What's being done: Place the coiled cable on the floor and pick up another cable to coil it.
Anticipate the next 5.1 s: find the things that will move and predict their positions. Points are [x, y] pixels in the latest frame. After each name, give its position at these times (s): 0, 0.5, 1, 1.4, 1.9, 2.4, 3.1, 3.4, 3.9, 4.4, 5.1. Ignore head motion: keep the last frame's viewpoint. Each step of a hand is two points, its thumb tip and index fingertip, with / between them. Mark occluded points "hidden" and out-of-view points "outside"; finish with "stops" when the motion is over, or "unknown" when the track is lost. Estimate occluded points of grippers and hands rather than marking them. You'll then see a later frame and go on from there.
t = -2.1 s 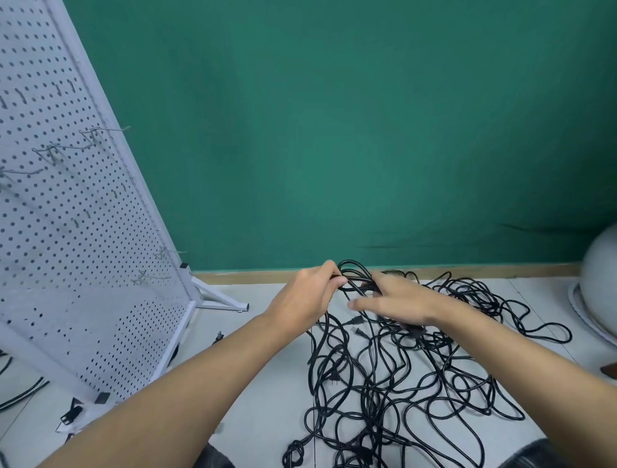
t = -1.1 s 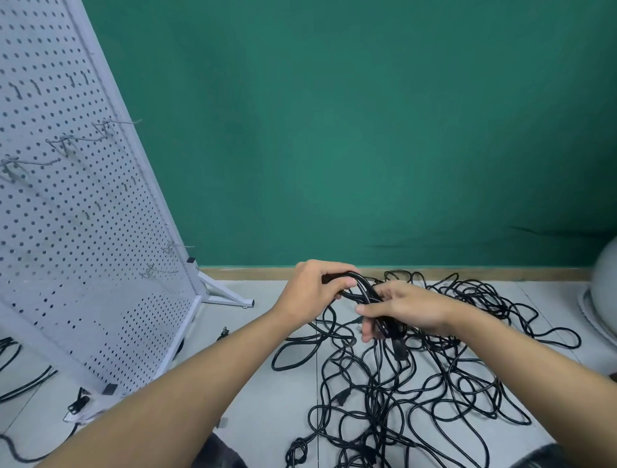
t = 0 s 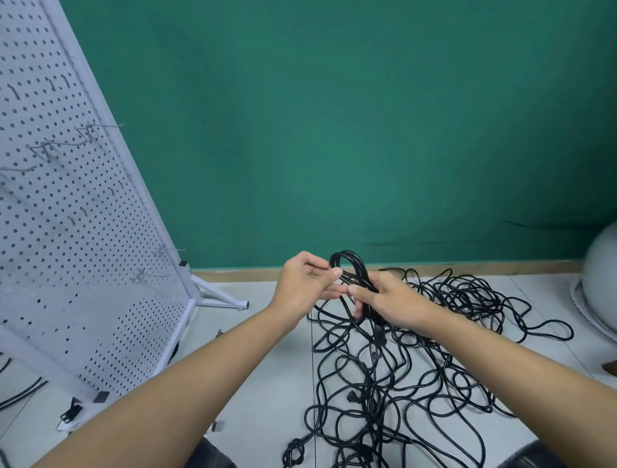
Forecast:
black power cable: [364, 282] [375, 260] [385, 252] [389, 248] [395, 252] [365, 279] [359, 291] [369, 272] [367, 268] [362, 277] [390, 251]
left hand: [339, 268]/[327, 267] [363, 312]/[360, 310] [337, 316]/[323, 308] [357, 305]/[356, 311] [345, 297]/[343, 302] [350, 296]/[348, 296] [357, 294]/[331, 277] [327, 281]/[324, 280] [337, 265]/[340, 260] [342, 260]/[335, 259] [347, 338]/[341, 316]
right hand: [349, 286]/[355, 300] [360, 261]/[365, 272] [371, 253]/[373, 263] [373, 246]/[376, 259] [383, 249]/[388, 265] [355, 284]/[361, 296] [347, 307]/[357, 313] [361, 277]/[363, 286] [355, 270]/[349, 274] [341, 280]/[335, 278] [377, 252]/[377, 259]

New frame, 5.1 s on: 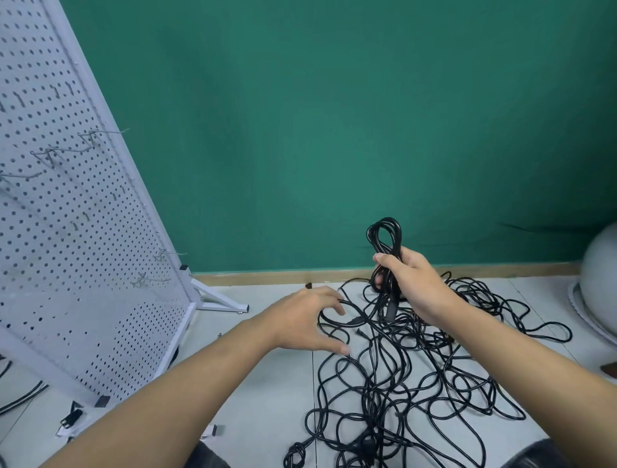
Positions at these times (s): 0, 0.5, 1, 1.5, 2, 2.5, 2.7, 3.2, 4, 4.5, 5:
black power cable: [389, 255] [388, 264] [379, 271] [392, 255] [385, 257] [389, 262] [368, 288] [363, 307] [366, 285] [358, 291] [370, 260]
left hand: [347, 341]/[341, 319] [356, 308]/[345, 315] [338, 327]/[347, 305] [331, 330]/[337, 336] [338, 310]/[337, 302] [339, 298]/[339, 301] [351, 293]/[345, 296] [351, 291]/[342, 283] [332, 280]/[324, 281] [331, 271]/[330, 268] [339, 312]/[352, 296]
right hand: [376, 255]/[377, 262] [375, 264]/[376, 274] [368, 269]/[366, 282] [382, 252]/[379, 265] [377, 255]/[376, 270] [378, 261]/[376, 276] [356, 289]/[356, 299] [348, 307]/[344, 314] [353, 288]/[363, 298] [344, 295]/[346, 306] [358, 258]/[356, 271]

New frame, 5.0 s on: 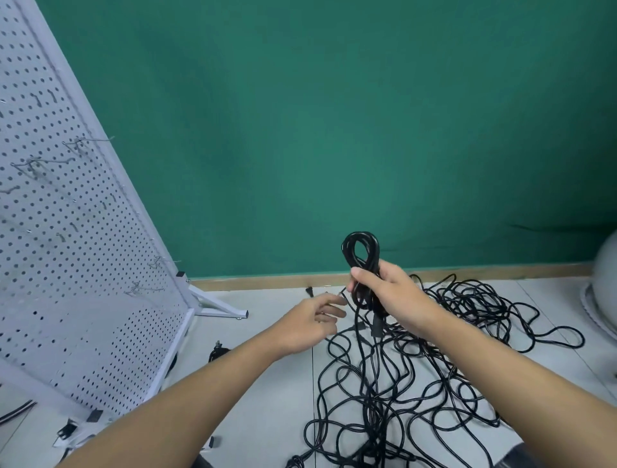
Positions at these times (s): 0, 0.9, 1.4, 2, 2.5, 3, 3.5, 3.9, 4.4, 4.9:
black power cable: [365, 271] [365, 307] [367, 318] [365, 328] [366, 307] [355, 324] [338, 310] [347, 294] [353, 287] [352, 317]
left hand: [335, 325]/[348, 308] [352, 318]/[347, 317] [354, 324]/[334, 295] [342, 298]/[336, 295] [320, 291]/[321, 292] [335, 279]/[336, 279] [324, 295]/[328, 303] [335, 310]/[337, 321] [342, 317]/[344, 314] [352, 317]/[344, 309]
right hand: [353, 269]/[351, 282] [352, 311]/[351, 322] [351, 330]/[350, 338] [351, 335]/[360, 346] [355, 306]/[364, 321] [341, 326]/[357, 340] [327, 328]/[343, 328] [345, 319]/[352, 307] [349, 301]/[362, 281] [356, 335]/[345, 319]

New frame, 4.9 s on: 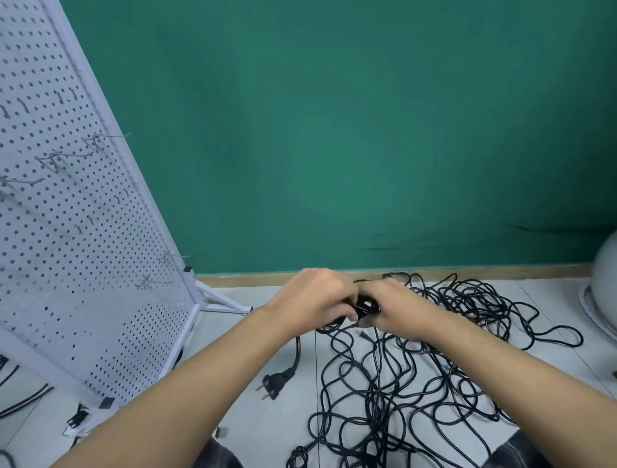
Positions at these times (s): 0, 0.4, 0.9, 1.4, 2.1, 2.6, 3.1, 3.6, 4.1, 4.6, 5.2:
black power cable: [359, 308] [342, 320] [331, 314] [341, 288] [355, 271] [346, 314] [342, 275] [358, 255] [355, 262] [360, 255] [363, 276]
left hand: [359, 307]/[351, 299] [341, 304]/[323, 304] [330, 288]/[318, 301] [308, 293]/[321, 286] [346, 297]/[339, 309] [340, 292]/[334, 295] [320, 292]/[327, 296] [338, 266]/[348, 276] [332, 266]/[337, 266] [336, 257]/[341, 258] [346, 269]/[353, 260]
right hand: [362, 325]/[352, 310] [353, 333]/[335, 307] [346, 328]/[331, 289] [348, 309]/[344, 276] [362, 285]/[357, 253] [359, 327]/[338, 299] [350, 298]/[342, 261] [357, 272]/[361, 239] [346, 276]/[357, 229] [352, 268]/[368, 212] [347, 274]/[344, 261]

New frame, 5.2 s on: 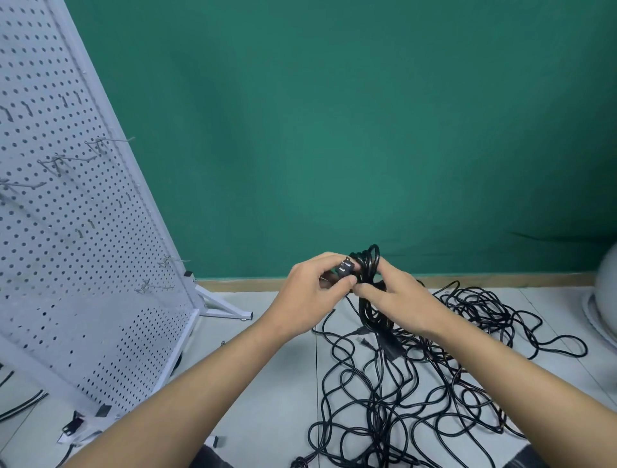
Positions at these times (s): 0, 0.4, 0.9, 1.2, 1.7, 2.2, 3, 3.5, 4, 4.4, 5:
black power cable: [368, 285] [374, 284] [369, 292] [365, 293] [340, 309] [322, 323] [306, 310] [299, 299] [270, 286] [259, 291] [232, 334]
left hand: [351, 277]/[358, 268] [352, 271]/[336, 257] [344, 269]/[355, 269] [350, 276]/[347, 273] [336, 284]/[345, 291] [334, 278]/[330, 305] [323, 275]/[321, 286] [301, 267]/[309, 280] [269, 254]/[279, 268] [260, 257]/[265, 270] [231, 316]/[229, 323]
right hand: [352, 282]/[348, 269] [357, 269]/[361, 269] [354, 282]/[355, 272] [355, 281]/[351, 269] [349, 295]/[356, 298] [330, 300]/[341, 298] [318, 287]/[328, 290] [311, 289]/[310, 277] [303, 295]/[297, 290] [259, 301]/[270, 304] [232, 336]/[240, 339]

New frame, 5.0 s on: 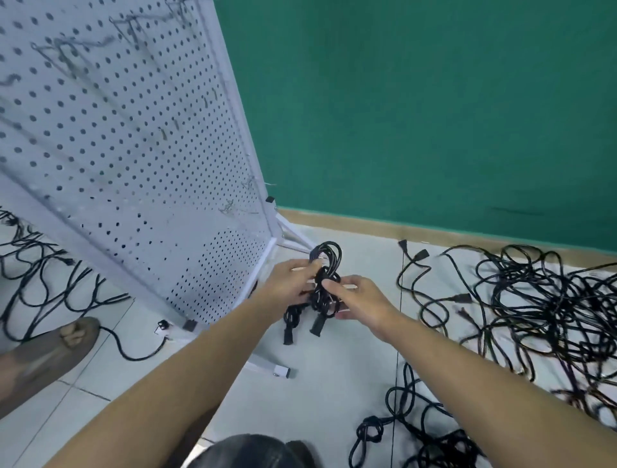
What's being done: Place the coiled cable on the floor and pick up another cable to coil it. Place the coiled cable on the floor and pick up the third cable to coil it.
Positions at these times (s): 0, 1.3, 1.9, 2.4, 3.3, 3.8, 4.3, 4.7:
black power cable: [324, 282] [326, 317] stops
knotted black power cable: [370, 430] [370, 430] [382, 428] [473, 369] outside outside outside outside
left hand: [323, 259]/[317, 266] [375, 372]/[382, 372] [381, 432]/[381, 420] [473, 383]/[467, 354] outside outside outside outside
right hand: [322, 283]/[331, 288] [414, 375]/[405, 369] [440, 428]/[429, 417] [483, 383]/[483, 353] outside outside/[606, 375] outside outside

